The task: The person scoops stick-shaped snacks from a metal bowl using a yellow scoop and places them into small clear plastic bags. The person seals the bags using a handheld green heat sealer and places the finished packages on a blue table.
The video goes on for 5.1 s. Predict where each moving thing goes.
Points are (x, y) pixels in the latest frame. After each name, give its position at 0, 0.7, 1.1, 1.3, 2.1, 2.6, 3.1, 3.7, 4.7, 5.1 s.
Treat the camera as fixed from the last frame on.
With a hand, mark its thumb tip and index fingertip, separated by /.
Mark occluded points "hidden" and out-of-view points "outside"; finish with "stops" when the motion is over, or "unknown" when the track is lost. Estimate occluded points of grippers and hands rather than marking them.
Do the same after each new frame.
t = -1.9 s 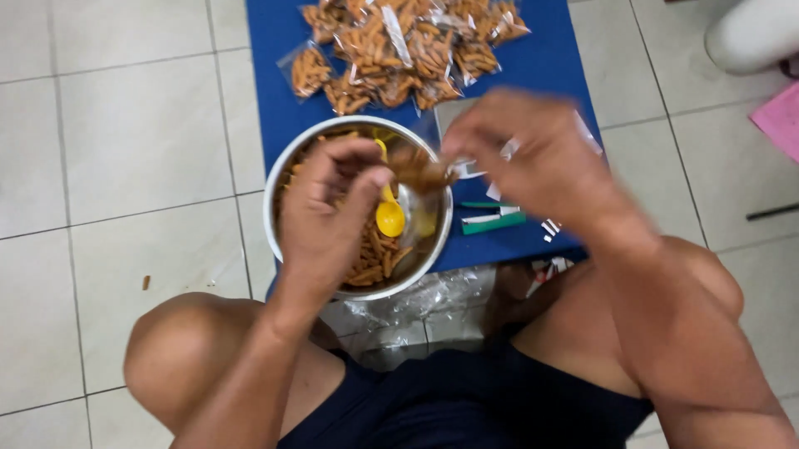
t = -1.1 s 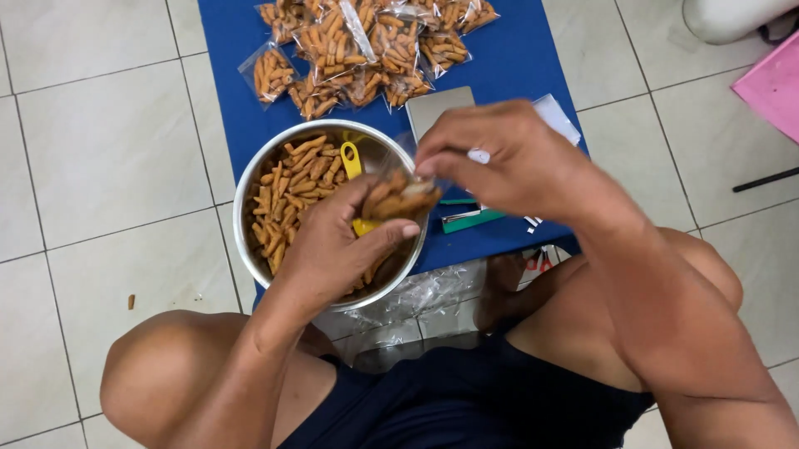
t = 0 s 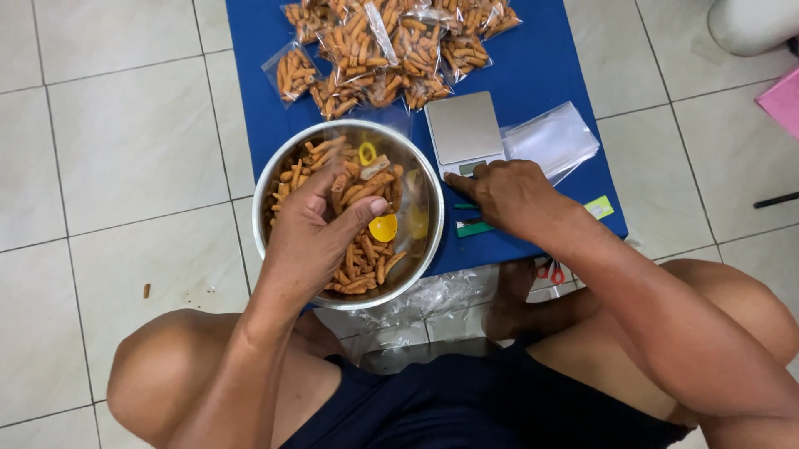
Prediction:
small clear plastic bag of stick snacks: (366, 182) (409, 206) (407, 208) (406, 205) (493, 117) (481, 113) (472, 128) stops
left hand: (382, 197)/(381, 159) (423, 217)/(422, 190) (422, 221)/(424, 201) (422, 220)/(421, 190) (383, 199)/(385, 181) (377, 199)/(380, 182) (371, 198)/(374, 181) (380, 200)/(384, 183) stops
right hand: (478, 194)/(447, 174) (447, 223)/(417, 137) (431, 205)/(421, 172) (423, 192)/(424, 165) (517, 90)/(524, 98) (513, 88)/(511, 96) (511, 114)/(515, 118) (565, 110)/(583, 84) (542, 136)/(561, 113) (536, 142)/(552, 119)

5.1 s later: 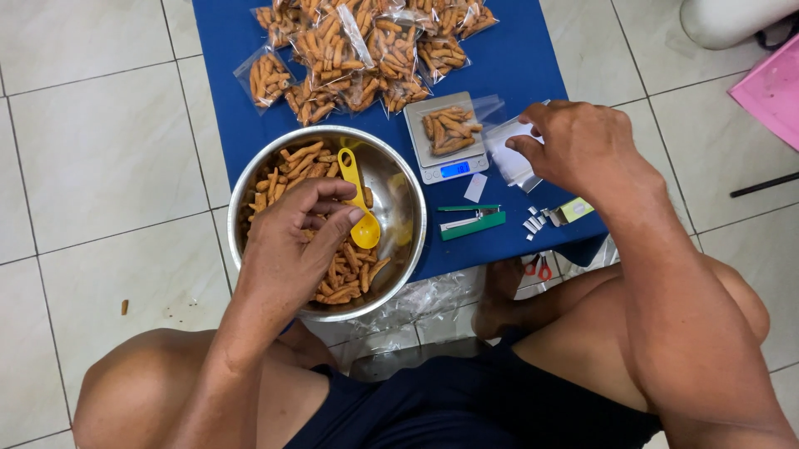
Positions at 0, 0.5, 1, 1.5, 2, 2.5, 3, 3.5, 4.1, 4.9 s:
right hand: (514, 142)/(530, 119) (509, 142)/(522, 118) (506, 139)/(518, 119) (498, 133)/(510, 120) (496, 129)/(506, 121) (500, 126)/(512, 117) stops

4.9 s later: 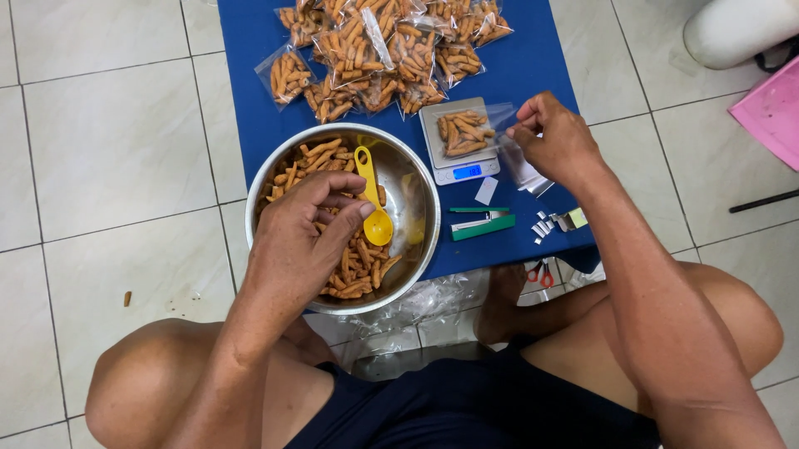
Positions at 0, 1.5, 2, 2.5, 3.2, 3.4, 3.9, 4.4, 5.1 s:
small clear plastic bag of stick snacks: (467, 132) (488, 132) (337, 215) (313, 204) (362, 231) (364, 225) (374, 199) (358, 210) (339, 219)
left hand: (365, 203)/(367, 184) (386, 206)/(385, 182) (357, 232)/(360, 197) (328, 228)/(323, 191) (379, 246)/(375, 214) (377, 239)/(375, 205) (356, 215)/(355, 172) (307, 188)/(325, 188) (317, 200)/(331, 195)
right hand: (513, 129)/(521, 122) (503, 105)/(499, 90) (371, 166)/(373, 116) (370, 245)/(381, 234) (385, 206)/(384, 205) (389, 197)/(382, 183) (388, 180)/(387, 177) (381, 211)/(375, 159) (377, 196)/(377, 184)

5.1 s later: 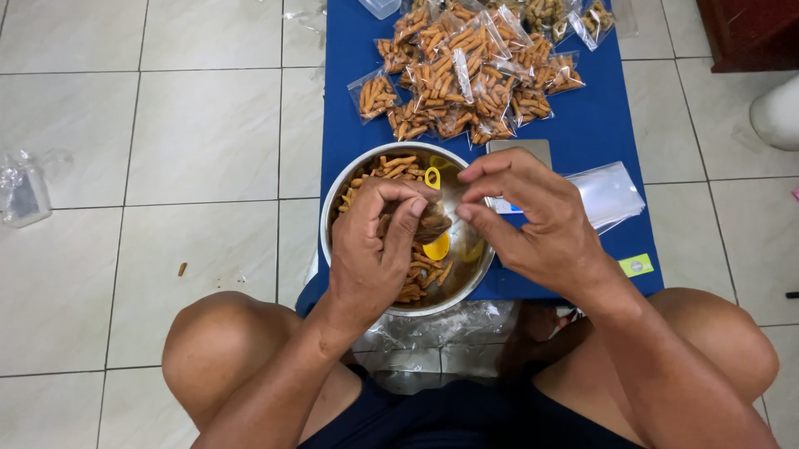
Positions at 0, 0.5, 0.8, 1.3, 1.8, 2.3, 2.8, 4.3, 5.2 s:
small clear plastic bag of stick snacks: (424, 222) (450, 219) (449, 230) (446, 232) (445, 223) (450, 240) (447, 244) (441, 231) (448, 244)
left hand: (416, 201)/(424, 200) (428, 206)/(437, 203) (441, 209)/(445, 205) (427, 203)/(433, 194) (454, 234)/(454, 212) (475, 247)/(473, 229) (467, 242)/(470, 239) (412, 194)/(426, 200) (422, 195)/(437, 185)
right hand: (460, 209)/(463, 198) (474, 207)/(476, 207) (473, 214)/(466, 207) (469, 197)/(458, 198) (486, 206)/(480, 177) (467, 248)/(445, 224) (463, 237)/(452, 229) (446, 231)/(452, 195) (461, 205)/(454, 206)

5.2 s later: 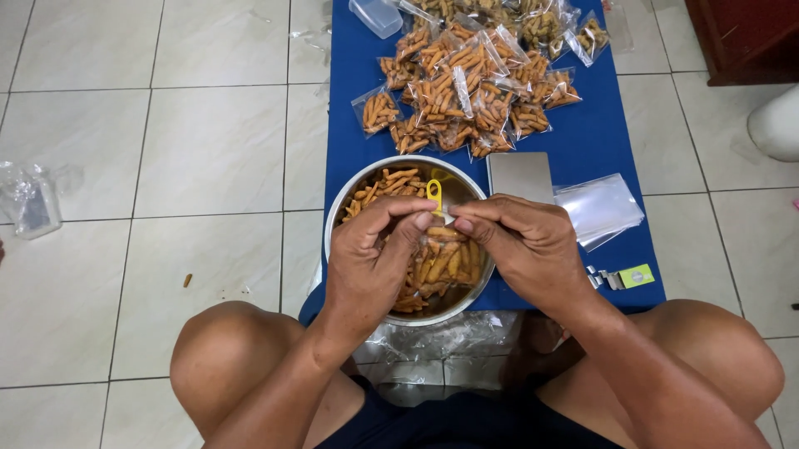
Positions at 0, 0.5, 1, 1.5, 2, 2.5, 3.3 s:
small clear plastic bag of stick snacks: (447, 256) (452, 261) (467, 274) (468, 264) (453, 242) (447, 248) (465, 265)
left hand: (421, 208)/(435, 199) (423, 214)/(438, 199) (428, 221)/(447, 212) (438, 238)/(451, 231) (440, 224)/(445, 226) (431, 221)/(439, 221) (423, 235)/(450, 233)
right hand: (459, 217)/(452, 218) (469, 216)/(457, 203) (478, 220)/(469, 215) (488, 222)/(475, 227) (475, 219)/(476, 192) (458, 236)/(455, 201) (483, 223)/(473, 229)

